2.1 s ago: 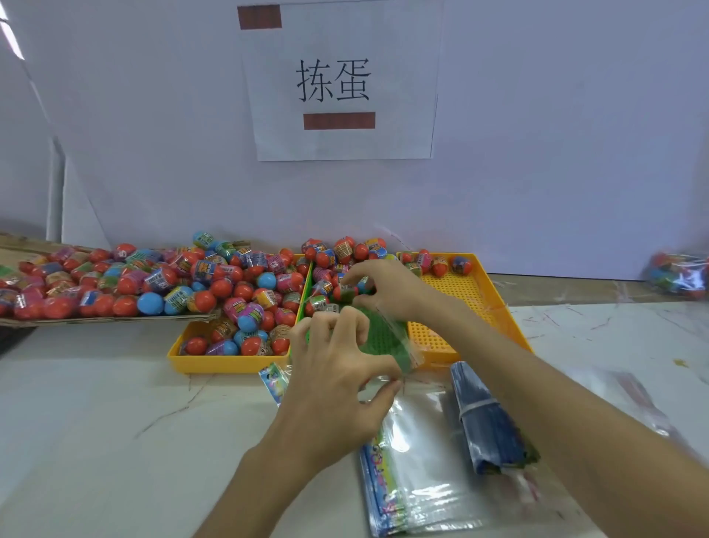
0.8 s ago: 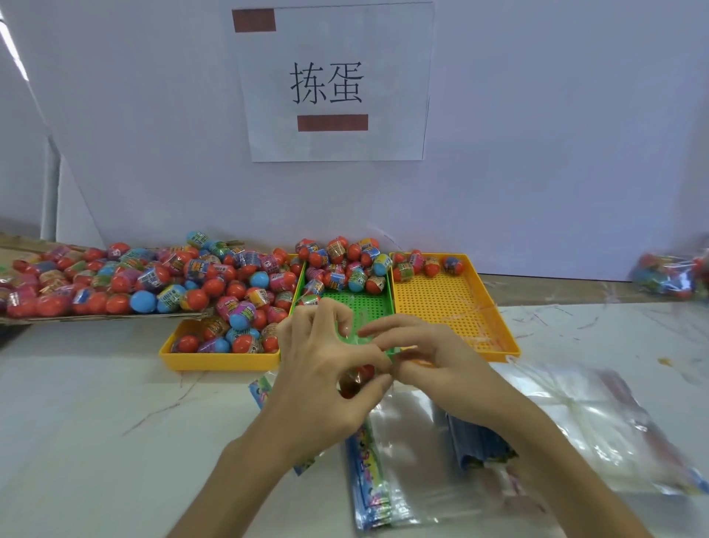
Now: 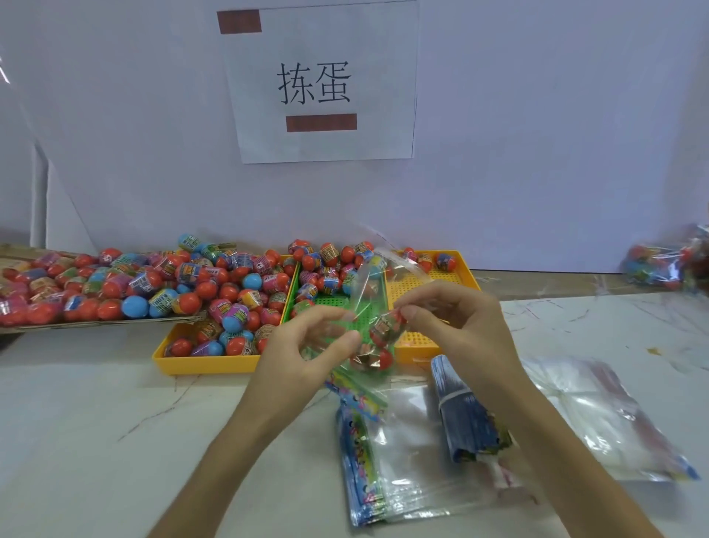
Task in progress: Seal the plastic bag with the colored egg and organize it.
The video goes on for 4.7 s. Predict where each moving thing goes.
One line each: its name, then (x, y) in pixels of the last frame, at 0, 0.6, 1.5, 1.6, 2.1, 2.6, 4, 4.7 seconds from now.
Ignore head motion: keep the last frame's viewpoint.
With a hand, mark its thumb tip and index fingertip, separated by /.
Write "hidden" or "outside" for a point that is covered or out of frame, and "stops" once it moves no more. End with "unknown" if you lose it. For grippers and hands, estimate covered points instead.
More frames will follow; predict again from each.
clear plastic bag with colorful header: (366, 331) (365, 340) (263, 297) (265, 295) (263, 297) (274, 300) (271, 296) (296, 300)
red toy egg with printed wrapper: (373, 358) (369, 370) (267, 321) (270, 322) (270, 322) (286, 320) (278, 321) (302, 324)
red toy egg with printed wrapper: (388, 326) (385, 339) (283, 284) (286, 283) (283, 284) (297, 285) (299, 284) (320, 294)
blue toy egg with printed wrapper: (372, 266) (372, 266) (372, 266) (372, 266) (372, 266) hidden (408, 313) (402, 274)
left hand: (358, 338)/(357, 316) (362, 349)/(351, 321) (263, 286)/(275, 280) (262, 288)/(274, 280) (264, 288)/(275, 275) (283, 298)/(287, 274) (283, 304)/(281, 275) (306, 313)/(309, 280)
right hand: (402, 311)/(397, 306) (390, 327)/(396, 325) (417, 322)/(374, 300) (399, 328)/(378, 307) (372, 286)/(365, 258) (343, 313)/(356, 304) (406, 311)/(406, 302) (412, 274)/(412, 262)

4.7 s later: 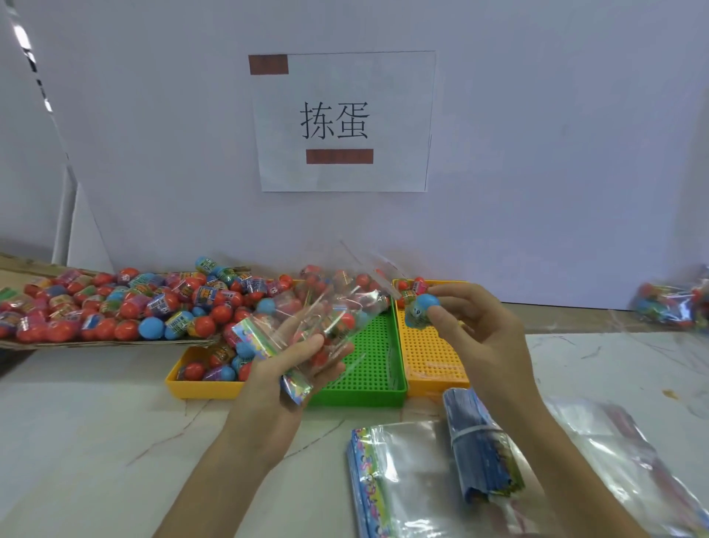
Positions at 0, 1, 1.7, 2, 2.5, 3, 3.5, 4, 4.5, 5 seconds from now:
clear plastic bag with colorful header: (314, 331) (353, 354) (357, 355) (354, 358) (338, 362) (336, 359) (346, 364) (350, 364) (353, 368) (277, 335)
red toy egg with printed wrapper: (319, 355) (349, 363) (349, 372) (344, 379) (336, 390) (331, 389) (341, 389) (353, 391) (315, 379) (281, 369)
red toy egg with printed wrapper: (338, 325) (383, 360) (381, 364) (377, 373) (359, 368) (357, 367) (373, 372) (383, 378) (381, 384) (291, 349)
blue toy egg with printed wrapper: (421, 311) (411, 318) (398, 331) (394, 341) (423, 356) (441, 319) (425, 324) (400, 338) (370, 356) (267, 318)
left hand: (323, 344)/(327, 311) (372, 379)/(373, 330) (388, 382)/(379, 336) (364, 360)/(375, 344) (337, 342)/(349, 336) (335, 342)/(348, 338) (346, 340)/(362, 333) (355, 356)/(347, 351) (376, 365)/(378, 342) (275, 317)/(283, 320)
right hand: (429, 309)/(428, 296) (431, 307)/(424, 310) (413, 316)/(410, 320) (408, 322)/(409, 333) (419, 325)/(400, 328) (447, 307)/(441, 299) (433, 312)/(426, 302) (410, 328)/(414, 324) (388, 344)/(386, 363) (405, 332)/(385, 328)

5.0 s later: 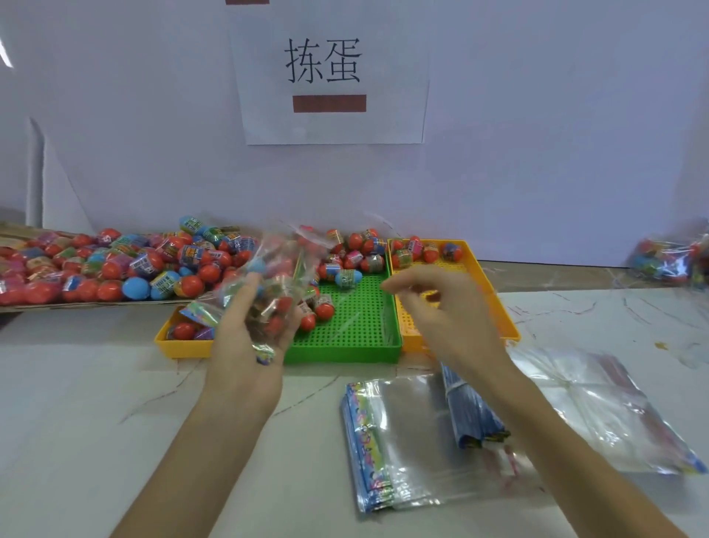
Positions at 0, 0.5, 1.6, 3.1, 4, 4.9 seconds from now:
clear plastic bag with colorful header: (266, 291) (260, 289) (334, 316) (350, 333) (359, 374) (373, 407)
red toy egg with printed wrapper: (271, 325) (271, 323) (339, 349) (374, 361) (378, 395) (390, 421)
red toy egg with printed wrapper: (281, 305) (282, 300) (355, 326) (365, 337) hidden hidden
blue toy egg with printed wrapper: (255, 272) (242, 279) (310, 298) (335, 361) (351, 384) (362, 419)
red toy egg with printed wrapper: (323, 307) (329, 296) (352, 293) (330, 319) (358, 348) (366, 359)
left hand: (263, 272)/(272, 275) (265, 273)/(271, 273) (344, 305)/(338, 284) (318, 297)/(330, 312) (346, 301)/(357, 294) (372, 325)/(380, 326)
right hand: (400, 286)/(379, 283) (328, 302)/(319, 288) (397, 291)/(376, 296) (357, 309)/(375, 305) (365, 302)/(365, 291) (372, 303)/(366, 311)

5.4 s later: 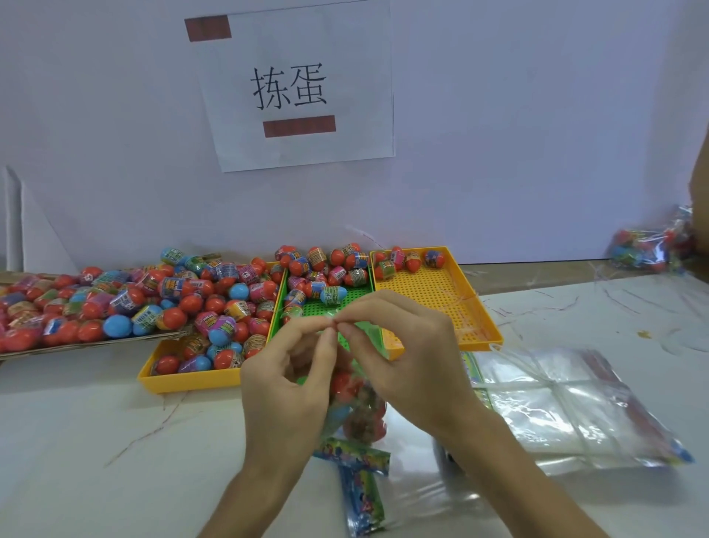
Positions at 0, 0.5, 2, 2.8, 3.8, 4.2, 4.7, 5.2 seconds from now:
clear plastic bag with colorful header: (352, 405) (342, 425) (304, 371) (320, 381) (309, 385) (347, 335) (352, 345) (359, 345)
red toy egg with printed wrapper: (366, 428) (346, 448) (325, 399) (340, 412) (326, 404) (373, 364) (378, 366) (386, 355)
red toy egg with printed wrapper: hidden hidden (319, 368) (336, 380) (322, 382) (364, 337) (370, 340) (372, 329)
blue toy egg with printed wrapper: (336, 417) hidden (285, 401) (300, 410) (293, 399) (337, 360) (340, 369) (351, 362)
red toy egg with printed wrapper: (343, 387) (341, 403) (279, 357) (296, 367) (286, 370) (328, 326) (333, 331) (337, 328)
left hand: (333, 330)/(346, 318) (343, 342)/(352, 332) (238, 308)/(252, 304) (263, 311)/(279, 309) (242, 315)/(261, 312) (276, 309)/(308, 313) (309, 321)/(316, 323) (314, 324)/(318, 325)
right hand: (346, 320)/(341, 315) (347, 330)/(340, 332) (473, 261)/(466, 265) (508, 232)/(482, 230) (305, 365)/(330, 355) (374, 301)/(383, 310) (368, 312)/(374, 311) (383, 297)/(368, 294)

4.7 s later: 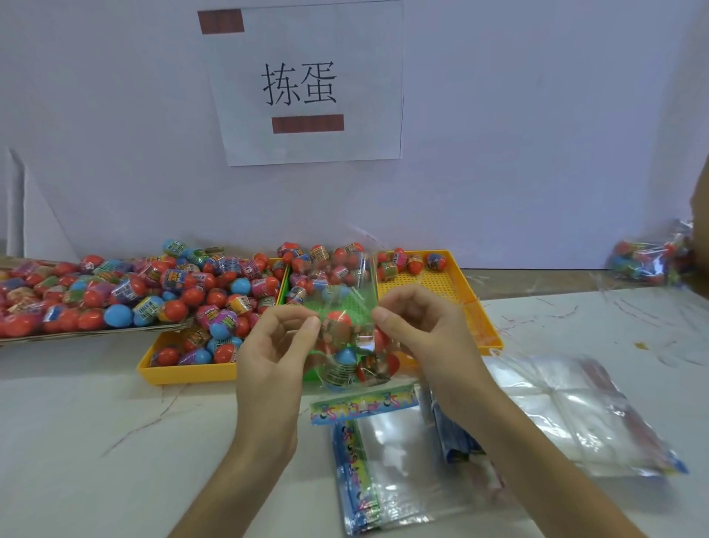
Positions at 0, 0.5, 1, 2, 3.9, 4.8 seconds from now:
clear plastic bag with colorful header: (354, 344) (363, 345) (371, 356) (366, 375) (343, 351) (364, 355)
red toy egg with printed wrapper: (380, 366) (389, 356) (396, 362) (392, 379) (366, 358) (382, 346)
red toy egg with printed wrapper: (373, 339) (376, 329) (385, 335) (385, 344) (357, 326) hidden
blue toy egg with printed wrapper: (342, 367) (354, 361) (360, 369) (349, 385) (328, 359) (338, 347)
red toy egg with printed wrapper: (337, 329) (341, 327) (344, 334) (337, 348) (318, 326) hidden
left hand: (312, 319)/(320, 320) (319, 322)/(322, 323) (316, 322)/(339, 319) (314, 341)/(314, 348) (307, 316)/(303, 325) (331, 334)/(328, 323)
right hand: (372, 312)/(378, 312) (388, 298)/(374, 294) (391, 304)/(381, 305) (394, 328)/(391, 338) (392, 330)/(347, 282) (375, 367)/(351, 317)

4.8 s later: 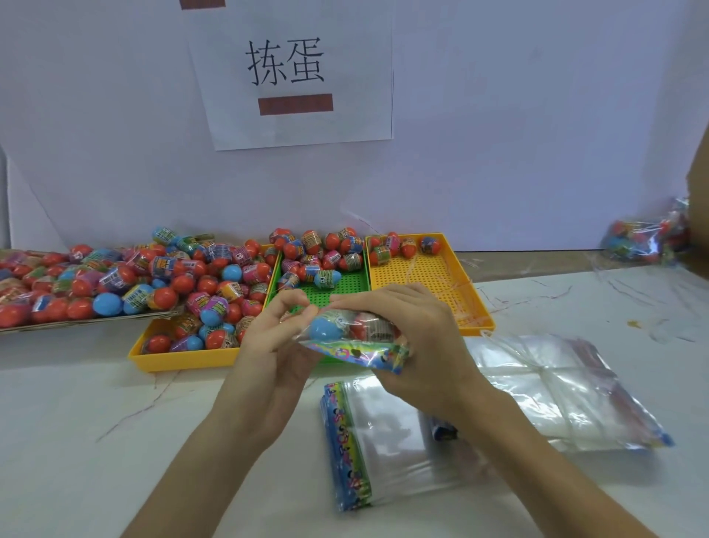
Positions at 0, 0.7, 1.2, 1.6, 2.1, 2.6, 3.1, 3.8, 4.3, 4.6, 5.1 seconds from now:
clear plastic bag with colorful header: (352, 337) (329, 281) (316, 277) (321, 280) (335, 286) (340, 294) (371, 326) (360, 324) (362, 326) (356, 309) (403, 269)
red toy egg with printed wrapper: (371, 327) (345, 272) (334, 264) (342, 267) (357, 265) (368, 282) (390, 329) (379, 328) (384, 336) (372, 306) (416, 285)
red toy egg with printed wrapper: hidden (358, 286) (343, 293) (347, 296) (368, 295) hidden hidden hidden hidden hidden hidden
blue toy egg with printed wrapper: (327, 329) (310, 281) (295, 280) (303, 287) (324, 290) (325, 303) (357, 333) (350, 327) (355, 333) (331, 310) (395, 255)
red toy egg with printed wrapper: hidden (320, 315) (310, 316) (321, 320) (350, 323) (345, 315) (339, 306) (328, 300) (333, 309) hidden hidden
left hand: (319, 316)/(316, 305) (306, 301)/(321, 281) (295, 298)/(307, 289) (305, 308)/(318, 295) (327, 320)/(334, 310) (328, 315)/(317, 284) (329, 317)/(326, 299) (322, 316)/(318, 311) (325, 322)/(324, 327) (310, 316)/(305, 320) (346, 339)/(350, 295)
right hand: (364, 349)/(340, 299) (358, 308)/(346, 283) (372, 287)/(355, 285) (371, 289)/(364, 284) (399, 286)/(391, 290) (406, 260)/(401, 279) (380, 274)/(355, 286) (377, 283)/(348, 293) (370, 289)/(347, 294) (375, 286)/(352, 281) (439, 265)/(451, 260)

